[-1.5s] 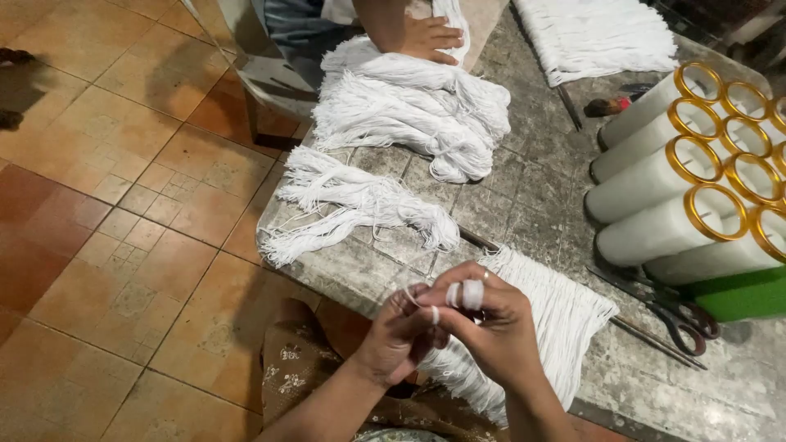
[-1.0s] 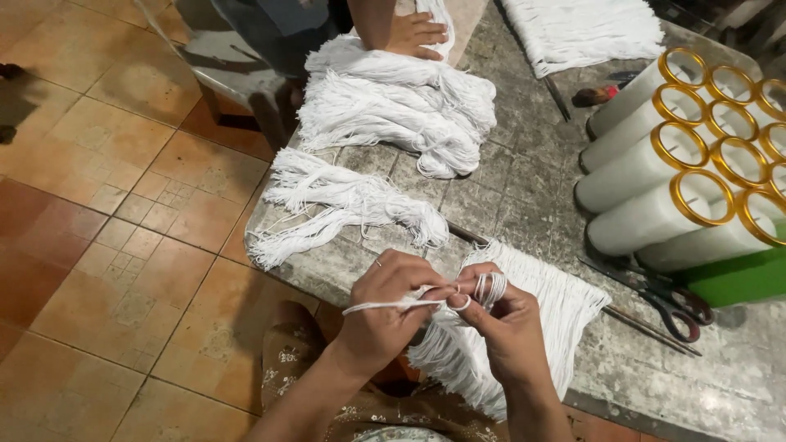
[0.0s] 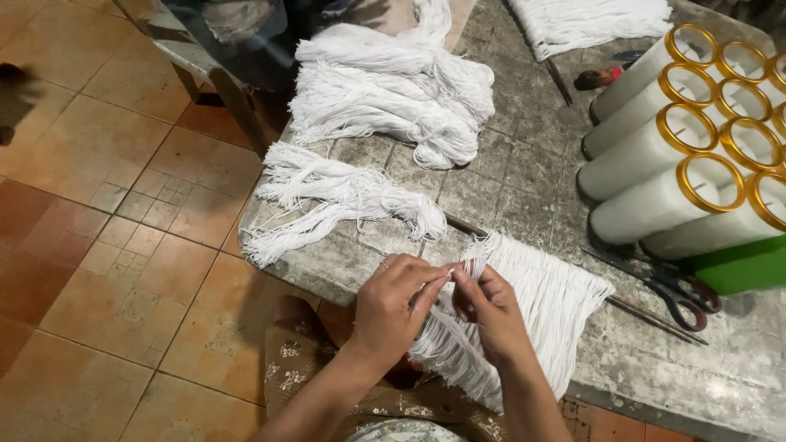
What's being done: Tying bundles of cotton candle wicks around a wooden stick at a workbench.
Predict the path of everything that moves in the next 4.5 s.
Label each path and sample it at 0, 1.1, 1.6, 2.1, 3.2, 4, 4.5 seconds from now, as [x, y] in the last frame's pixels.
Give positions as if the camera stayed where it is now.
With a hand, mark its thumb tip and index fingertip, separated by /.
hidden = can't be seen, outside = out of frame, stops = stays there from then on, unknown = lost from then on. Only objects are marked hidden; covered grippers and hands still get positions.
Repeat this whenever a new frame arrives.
small bunch of white cotton wicks: [474, 266] [462, 269] [466, 262] [459, 278] [467, 270] [466, 278] [467, 279]
left hand: [440, 283]/[442, 271] [437, 273]/[434, 277] [428, 275]/[430, 292] [439, 289]/[437, 283] [435, 283]/[431, 279] [444, 287]/[445, 286] [435, 290]/[428, 305]
right hand: [460, 275]/[451, 282] [429, 281]/[434, 278] [450, 275]/[448, 265] [485, 251]/[477, 247] [501, 246]/[488, 237] [493, 256]/[489, 258] [499, 256]/[483, 235]

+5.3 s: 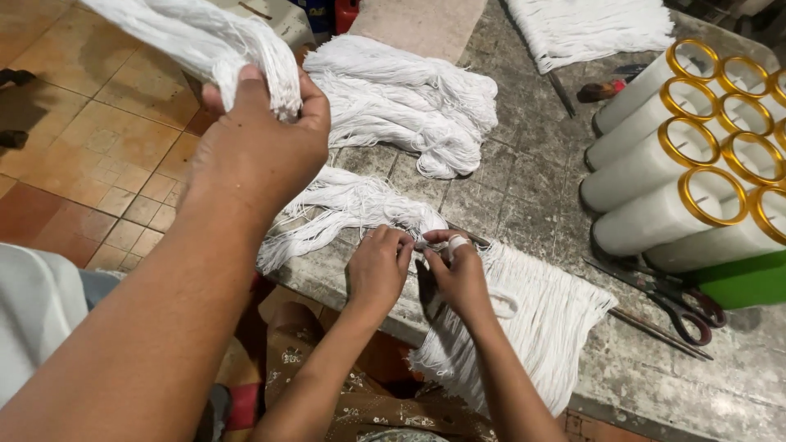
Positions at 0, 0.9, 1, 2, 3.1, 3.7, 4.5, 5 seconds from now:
small bunch of white cotton wicks: [459, 247] [475, 280] [493, 304] [558, 252] [393, 267] [450, 281] [448, 296] [450, 296]
left hand: [413, 249]/[407, 247] [404, 221]/[419, 225] [407, 216]/[417, 219] [364, 261]/[368, 260] [358, 279]/[349, 275] [375, 257]/[374, 237] [409, 288]/[406, 288] [410, 295]/[410, 293]
right hand: [423, 253]/[422, 241] [442, 288]/[441, 281] [461, 316]/[454, 308] [519, 256]/[528, 242] [366, 288]/[369, 279] [411, 288]/[412, 291] [413, 304]/[412, 309] [412, 305]/[409, 301]

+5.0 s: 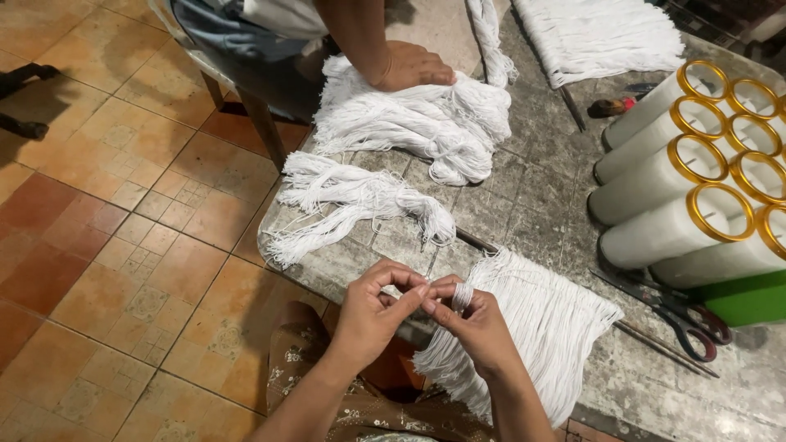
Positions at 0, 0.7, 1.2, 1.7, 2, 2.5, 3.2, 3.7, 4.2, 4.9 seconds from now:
small bunch of white cotton wicks: [462, 296] [471, 293] [470, 295] [465, 295] [463, 296] [479, 287] [608, 272] [484, 270] [501, 298] [516, 281]
left hand: [423, 293]/[423, 291] [426, 291]/[425, 292] [423, 296]/[423, 292] [423, 294]/[420, 295] [420, 296]/[418, 299] [427, 278]/[421, 273] [371, 265]/[373, 273] [431, 276]/[437, 271] [453, 311]/[474, 284] [487, 351]/[480, 347]
right hand: [424, 303]/[421, 299] [436, 290]/[430, 291] [434, 292]/[429, 290] [429, 298]/[424, 287] [428, 301]/[425, 293] [436, 288]/[434, 282] [565, 251]/[575, 251] [438, 281]/[442, 258] [440, 316]/[434, 307] [480, 279]/[482, 282]

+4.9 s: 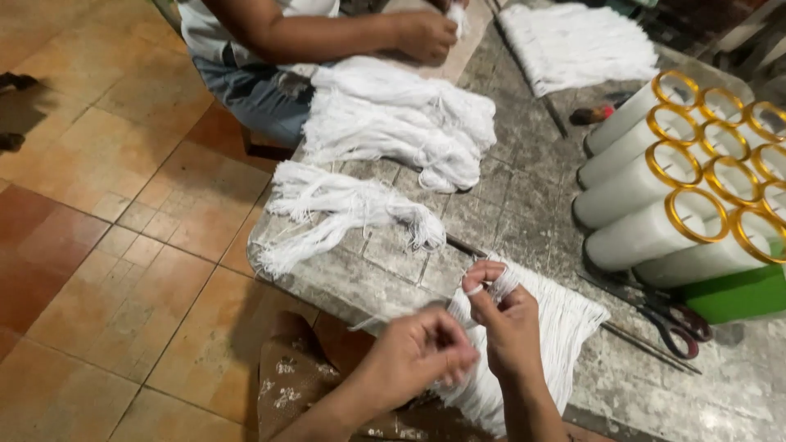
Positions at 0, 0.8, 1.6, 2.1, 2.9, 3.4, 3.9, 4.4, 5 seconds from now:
small bunch of white cotton wicks: [501, 285] [454, 295] [484, 291] [516, 297] [502, 306] [464, 300] [456, 300] [514, 312] [448, 266]
left hand: [474, 354]/[467, 351] [449, 296]/[449, 287] [426, 282]/[423, 271] [449, 314]/[440, 307] [441, 323]/[437, 312] [438, 280]/[451, 273] [452, 305]/[445, 295] [395, 274]/[391, 287] [421, 258]/[420, 262]
right hand: [467, 284]/[469, 287] [461, 298]/[463, 312] [458, 298]/[454, 289] [464, 291]/[467, 289] [450, 296]/[457, 288] [481, 283]/[456, 273] [486, 268]/[471, 284] [673, 288]/[680, 321] [417, 276]/[420, 268]

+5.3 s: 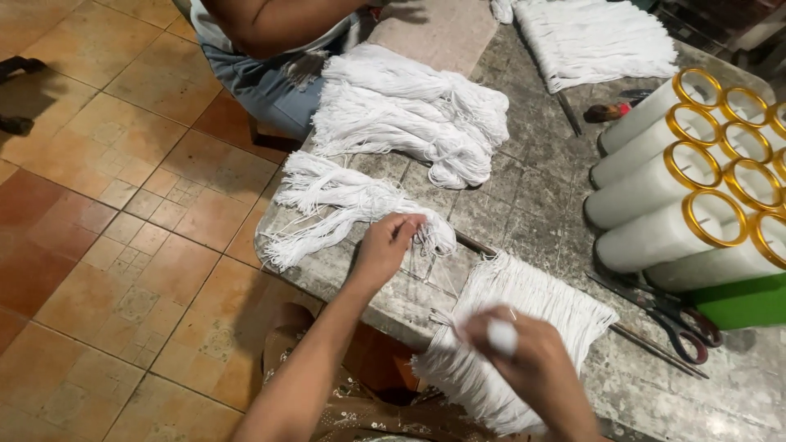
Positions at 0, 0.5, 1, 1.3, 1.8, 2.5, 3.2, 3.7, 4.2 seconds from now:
small bunch of white cotton wicks: [501, 335] [527, 271] [525, 248] [557, 254] [579, 267] [581, 269] [580, 269] [571, 267] [456, 299]
left hand: [414, 224]/[423, 223] [465, 282]/[489, 292] [475, 309]/[480, 304] [425, 272]/[428, 300] [388, 264]/[384, 282] [385, 294]/[379, 288] [353, 280]/[345, 281] [352, 293]/[346, 291] [426, 300]/[423, 298]
right hand: [463, 343]/[456, 337] [478, 286]/[488, 288] [500, 244]/[501, 245] [536, 246]/[537, 246] [547, 260]/[552, 257] [550, 261]/[556, 260] [549, 260]/[555, 258] [542, 261]/[547, 262] [418, 320]/[420, 309]

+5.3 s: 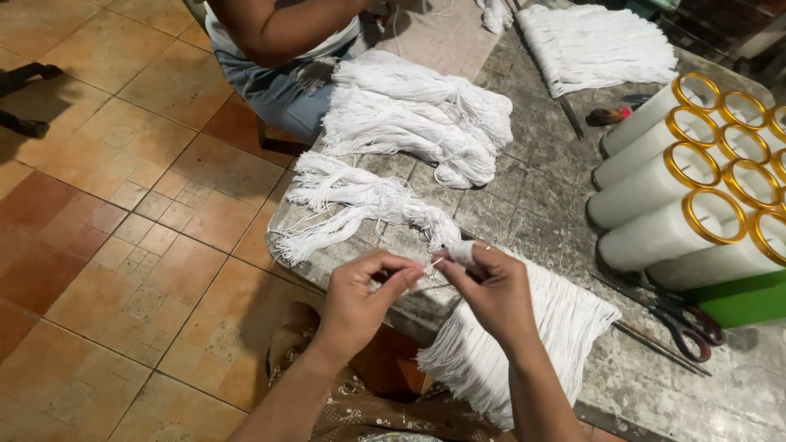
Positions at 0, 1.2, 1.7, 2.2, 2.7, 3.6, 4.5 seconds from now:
small bunch of white cotton wicks: [462, 254] [490, 269] [480, 267] [472, 271] [468, 260] [460, 277] [460, 288]
left hand: [424, 275]/[424, 273] [456, 267]/[456, 267] [456, 275]/[452, 268] [430, 256]/[430, 257] [447, 258]/[442, 262] [445, 274]/[443, 278] [435, 282]/[435, 280]
right hand: [434, 270]/[438, 259] [463, 275]/[464, 270] [470, 269]/[461, 277] [461, 271]/[460, 288] [439, 288]/[442, 272] [444, 284]/[437, 288] [478, 267]/[472, 277]

